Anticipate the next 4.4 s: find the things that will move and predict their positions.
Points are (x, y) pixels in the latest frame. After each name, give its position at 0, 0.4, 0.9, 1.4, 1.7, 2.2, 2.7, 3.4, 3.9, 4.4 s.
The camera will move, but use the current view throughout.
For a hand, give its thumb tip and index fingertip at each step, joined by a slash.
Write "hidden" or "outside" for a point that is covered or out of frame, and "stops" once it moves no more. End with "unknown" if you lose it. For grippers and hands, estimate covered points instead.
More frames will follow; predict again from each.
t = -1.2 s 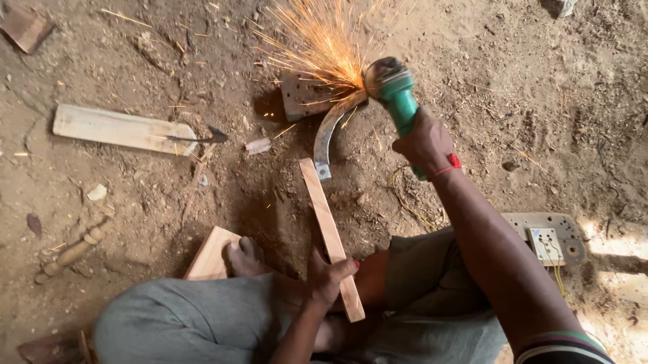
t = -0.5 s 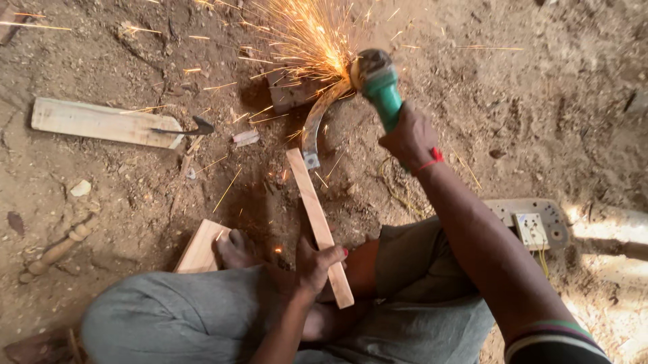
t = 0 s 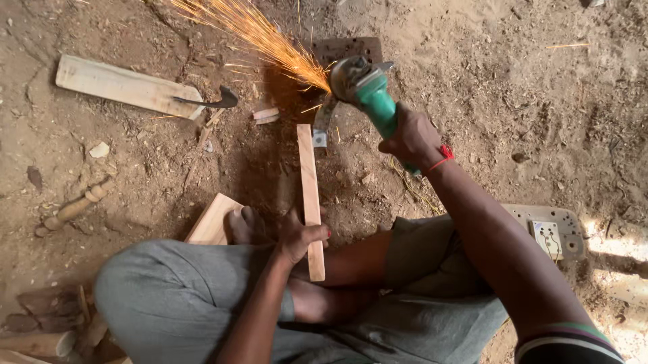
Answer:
green angle grinder: (378, 105) (370, 132) (372, 131) (373, 127) (375, 127) (375, 113) (369, 128) (377, 108) (367, 122) (365, 139)
wooden bar with curved metal blade: (310, 177) (310, 184) (308, 180) (310, 180) (313, 185) (318, 187) (325, 196) (325, 196) (315, 189) (305, 195)
left hand: (325, 233)/(320, 214) (324, 231)/(320, 208) (323, 233)/(318, 206) (325, 232)/(321, 207) (328, 235)/(322, 207) (344, 238)/(343, 225) (355, 234)/(350, 223) (357, 237)/(352, 224) (339, 237)/(333, 218) (324, 241)/(321, 220)
right hand: (386, 149)/(395, 121) (382, 165)/(386, 135) (384, 172)/(389, 147) (378, 173)/(387, 143) (378, 172)/(386, 140) (379, 158)/(390, 138) (373, 157)/(384, 132) (379, 146)/(394, 120) (376, 160)/(380, 131) (374, 178)/(377, 144)

